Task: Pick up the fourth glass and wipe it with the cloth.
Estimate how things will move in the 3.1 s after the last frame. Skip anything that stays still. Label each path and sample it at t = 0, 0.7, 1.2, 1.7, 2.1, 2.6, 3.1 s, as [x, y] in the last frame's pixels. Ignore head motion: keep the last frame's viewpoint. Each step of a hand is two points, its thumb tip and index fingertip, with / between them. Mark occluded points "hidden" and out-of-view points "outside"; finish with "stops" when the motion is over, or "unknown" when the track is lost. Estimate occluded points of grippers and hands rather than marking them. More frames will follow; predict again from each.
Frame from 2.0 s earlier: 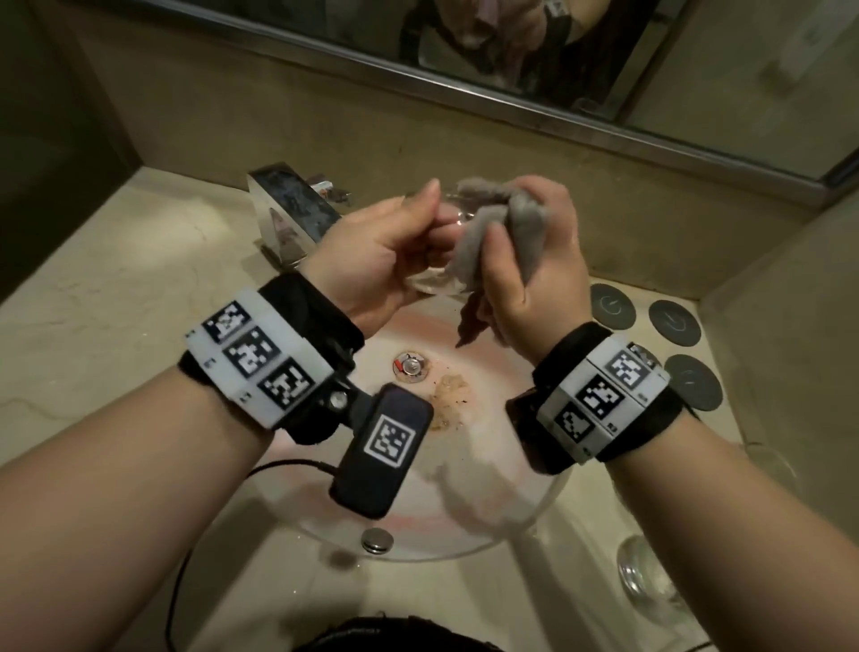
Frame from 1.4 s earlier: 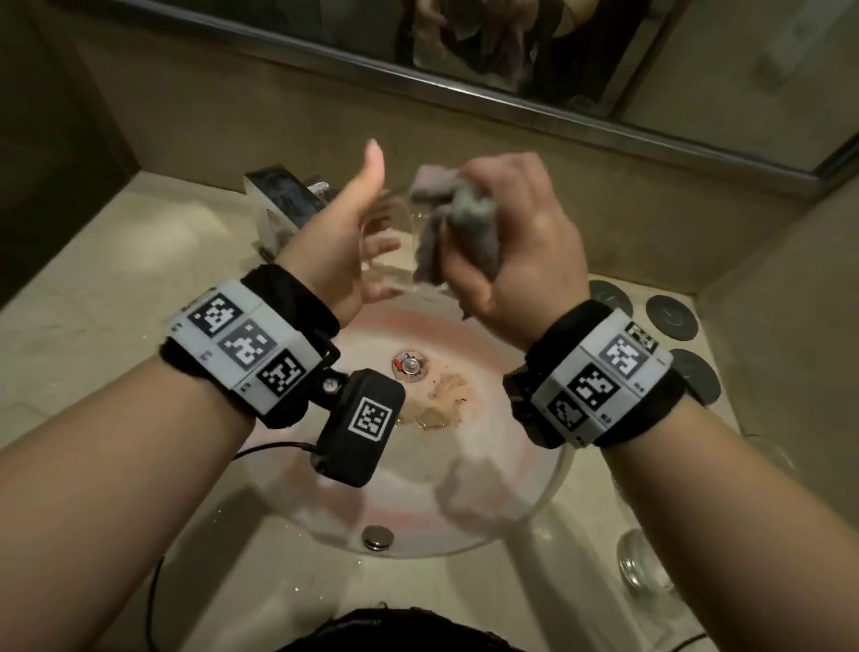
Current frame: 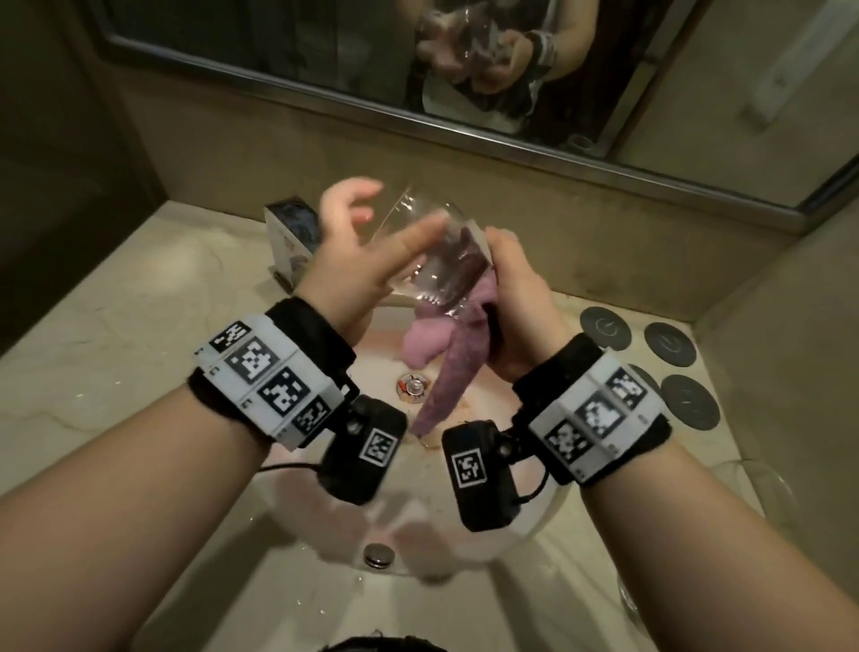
clear drinking glass: [432, 250] [403, 300] [407, 272] [419, 305] [421, 265] [433, 326] [419, 293]
purple and grey cloth: [456, 336] [412, 273] [515, 276] [434, 272] [490, 309] [451, 265] [470, 281]
left hand: [447, 216]/[395, 176] [405, 212]/[456, 236] [369, 204]/[451, 252] [405, 198]/[468, 234] [391, 194]/[457, 252] [405, 219]/[477, 266] [391, 233]/[454, 263]
right hand: [478, 225]/[437, 254] [396, 255]/[412, 175] [533, 215]/[495, 208] [433, 257]/[440, 185] [507, 241]/[465, 253] [446, 246]/[438, 190] [497, 244]/[454, 199]

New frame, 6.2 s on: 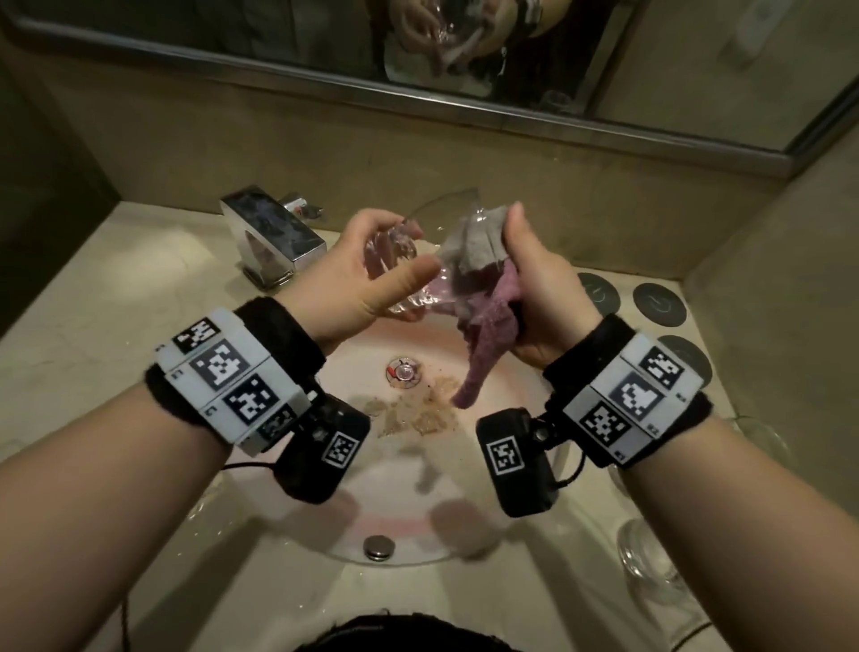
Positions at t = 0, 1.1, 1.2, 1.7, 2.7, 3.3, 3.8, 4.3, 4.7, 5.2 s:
clear drinking glass: [427, 251] [383, 281] [383, 283] [382, 280] [382, 266] [352, 297] [280, 329] [277, 339] [310, 340] [318, 328]
purple and grey cloth: [483, 289] [438, 251] [422, 269] [395, 294] [392, 279] [339, 317] [266, 344] [269, 359] [340, 355] [319, 372]
left hand: [448, 267]/[422, 227] [340, 218]/[391, 297] [339, 219]/[402, 281] [351, 223]/[413, 287] [331, 204]/[341, 246] [311, 229]/[372, 293] [248, 264]/[287, 322] [199, 257]/[262, 289] [288, 316]/[264, 300] [208, 269]/[329, 311]
right hand: [513, 200]/[444, 238] [427, 272]/[462, 232] [421, 311]/[421, 255] [429, 336]/[400, 276] [337, 290]/[332, 292] [325, 394]/[297, 299] [252, 387]/[226, 319] [237, 406]/[235, 335] [275, 414]/[285, 349] [295, 411]/[267, 374]

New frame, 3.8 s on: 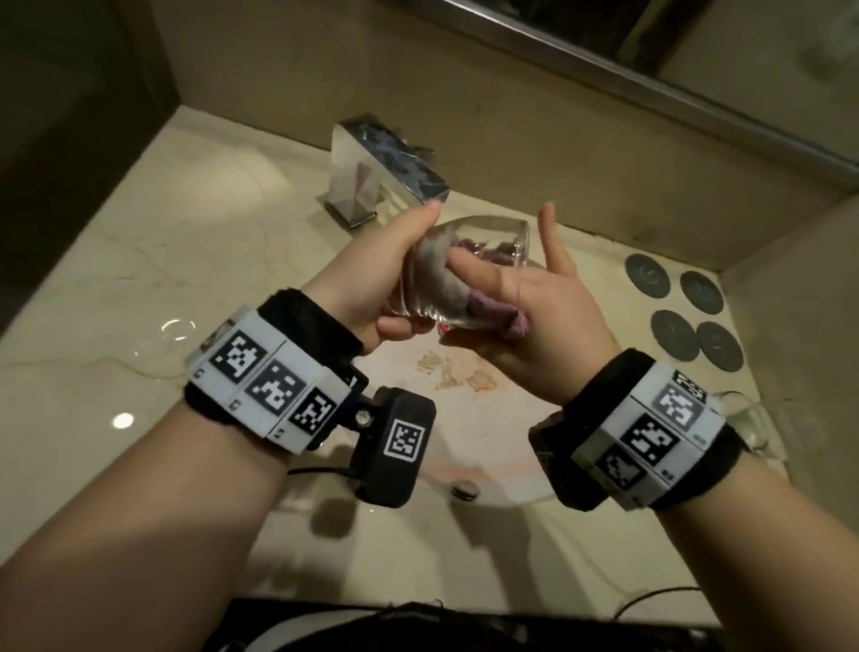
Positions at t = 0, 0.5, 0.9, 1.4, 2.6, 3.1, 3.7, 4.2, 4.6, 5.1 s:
clear drinking glass: [464, 272] [462, 281] [531, 286] [522, 276] [560, 324] [533, 298] [515, 294] [552, 333] [502, 287] [509, 293]
purple and grey cloth: [463, 285] [466, 301] [557, 304] [566, 318] [585, 328] [566, 345] [547, 340] [564, 332] [539, 333] [572, 354]
left hand: [444, 201]/[472, 266] [433, 186]/[431, 229] [538, 259]/[484, 240] [473, 200]/[516, 260] [556, 319]/[515, 273] [490, 256]/[510, 312] [449, 233]/[502, 278] [554, 311]/[512, 272] [448, 236]/[492, 289] [457, 236]/[488, 286]
right hand: [440, 326]/[424, 255] [422, 344]/[437, 272] [500, 355]/[491, 292] [519, 353]/[538, 314] [537, 374]/[518, 302] [518, 387]/[515, 335] [522, 380]/[508, 330] [510, 370]/[501, 323] [499, 375]/[491, 324] [550, 406]/[494, 336]

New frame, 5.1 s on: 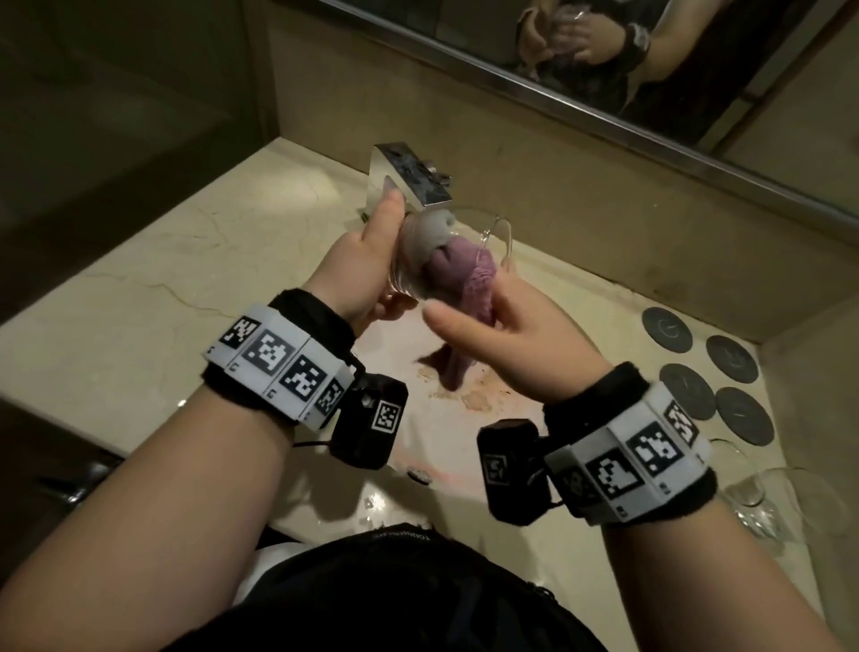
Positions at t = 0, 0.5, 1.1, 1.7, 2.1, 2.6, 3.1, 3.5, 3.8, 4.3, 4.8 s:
clear drinking glass: [451, 255] [478, 239] [475, 244] [470, 237] [482, 228] [474, 254] [428, 247] [422, 260] [436, 242] [504, 192] [464, 222]
purple and grey cloth: [454, 269] [493, 251] [487, 258] [489, 251] [510, 236] [510, 260] [483, 221] [433, 226] [470, 242] [501, 270] [525, 192]
left hand: [401, 189]/[440, 252] [431, 161]/[445, 194] [440, 166]/[452, 216] [422, 172]/[477, 247] [478, 218]/[455, 185] [443, 189]/[446, 198] [438, 188]/[443, 208] [408, 157]/[472, 205] [448, 156]/[446, 182] [492, 175]/[491, 118] [489, 161]/[433, 190]
right hand: [415, 294]/[401, 253] [429, 289]/[430, 232] [430, 286]/[439, 242] [447, 281]/[446, 246] [455, 274]/[457, 225] [486, 262]/[476, 248] [496, 175]/[531, 148] [468, 208]/[452, 183] [474, 199]/[459, 171] [527, 219]/[477, 216] [485, 218]/[492, 184]

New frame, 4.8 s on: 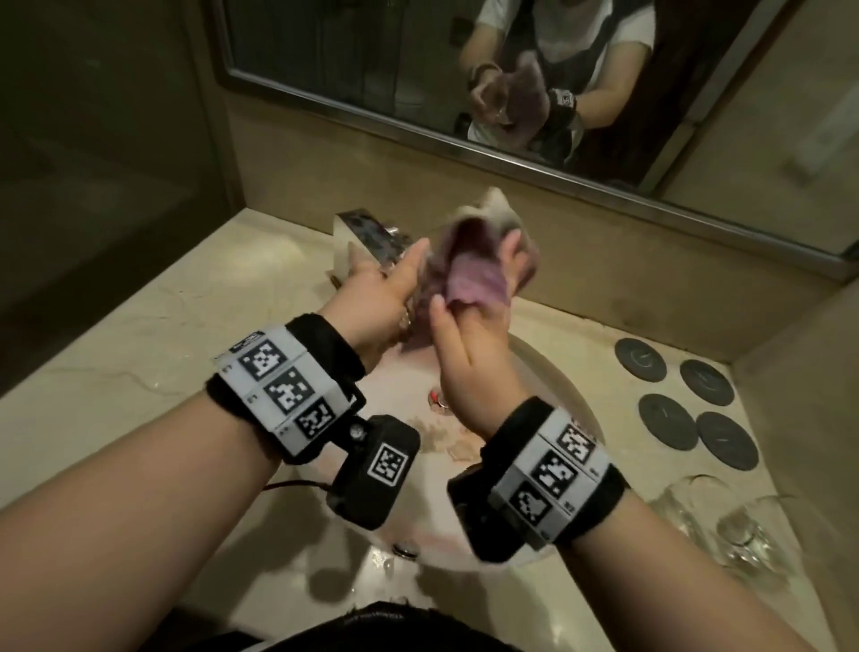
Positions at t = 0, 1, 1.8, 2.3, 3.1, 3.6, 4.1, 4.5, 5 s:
clear drinking glass: [423, 289] [422, 270] [439, 287] [485, 277] [453, 283] [502, 303] [594, 365] [798, 482] outside
purple and grey cloth: [474, 262] [461, 283] [458, 348] [458, 348] [464, 377] [479, 374] [560, 411] [626, 495] [607, 602]
left hand: [436, 236]/[391, 258] [413, 242]/[376, 261] [454, 297]/[404, 276] [501, 340]/[468, 244] [477, 352]/[451, 249] [519, 364]/[501, 274] [606, 425]/[579, 328] [729, 542]/[694, 415] [629, 577]/[690, 562]
right hand: [437, 293]/[443, 255] [427, 305]/[417, 315] [487, 302]/[447, 302] [492, 290]/[443, 282] [481, 323]/[438, 321] [537, 299]/[474, 306] [597, 345]/[616, 344] [766, 482]/[839, 428] outside

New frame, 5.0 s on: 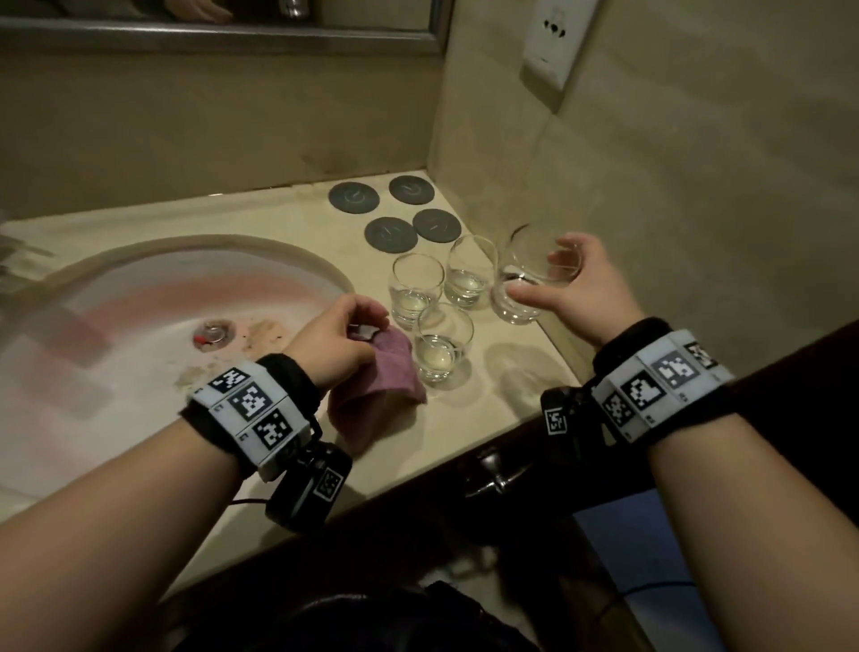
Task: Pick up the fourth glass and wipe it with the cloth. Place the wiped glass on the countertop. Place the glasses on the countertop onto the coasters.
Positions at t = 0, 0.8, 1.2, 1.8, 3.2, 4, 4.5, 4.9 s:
clear drinking glass: [534, 274] [500, 318] stops
purple and grey cloth: [376, 383] [379, 406] [381, 422] stops
clear drinking glass: [416, 289] [416, 289] [416, 289] [404, 268] [351, 180] [352, 175] [359, 171] [359, 171]
left hand: [364, 355]/[386, 315] [384, 364]/[397, 346] [379, 306]/[379, 281] [412, 281]/[399, 282] [299, 187]/[291, 185] [308, 190]/[311, 193] [426, 283]/[414, 287] [426, 319]/[427, 318]
right hand: [504, 284]/[556, 234] [481, 332]/[515, 288] [496, 314]/[537, 254] [467, 208]/[473, 170] [344, 172]/[336, 140] [347, 167]/[345, 127] [366, 171]/[367, 172] [404, 206]/[400, 207]

